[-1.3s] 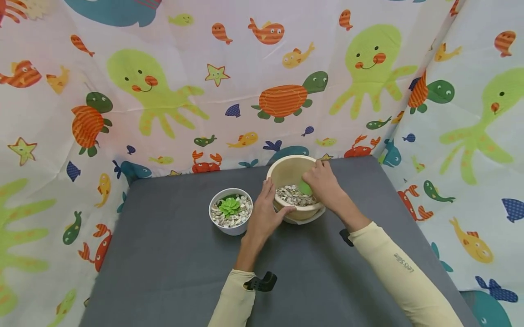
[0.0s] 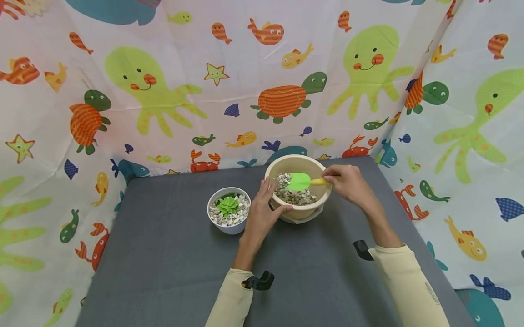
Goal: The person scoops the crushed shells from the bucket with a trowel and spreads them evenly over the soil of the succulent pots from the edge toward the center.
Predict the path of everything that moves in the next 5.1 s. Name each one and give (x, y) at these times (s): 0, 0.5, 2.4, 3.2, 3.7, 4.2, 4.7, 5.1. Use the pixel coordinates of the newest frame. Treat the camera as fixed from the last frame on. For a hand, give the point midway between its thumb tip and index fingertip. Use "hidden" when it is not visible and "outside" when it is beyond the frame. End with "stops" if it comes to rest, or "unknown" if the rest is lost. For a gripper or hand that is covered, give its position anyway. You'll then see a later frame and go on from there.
green trowel with yellow handle: (305, 182) (309, 178) (234, 189) (297, 166) (306, 190) (297, 187) stops
left hand: (285, 194) (285, 194) (226, 212) (226, 222) (252, 196) (280, 194) stops
right hand: (324, 177) (331, 176) (244, 183) (313, 165) (315, 183) (306, 185) (304, 184) (311, 179)

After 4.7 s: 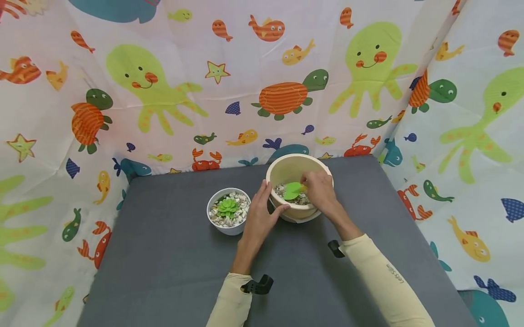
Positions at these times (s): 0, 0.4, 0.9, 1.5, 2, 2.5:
green trowel with yellow handle: (297, 189) (298, 186) (307, 179) (304, 175) (266, 184) (238, 195)
left hand: (281, 194) (281, 194) (281, 194) (270, 195) (227, 205) (226, 214)
right hand: (306, 184) (312, 178) (328, 175) (326, 172) (288, 176) (251, 183)

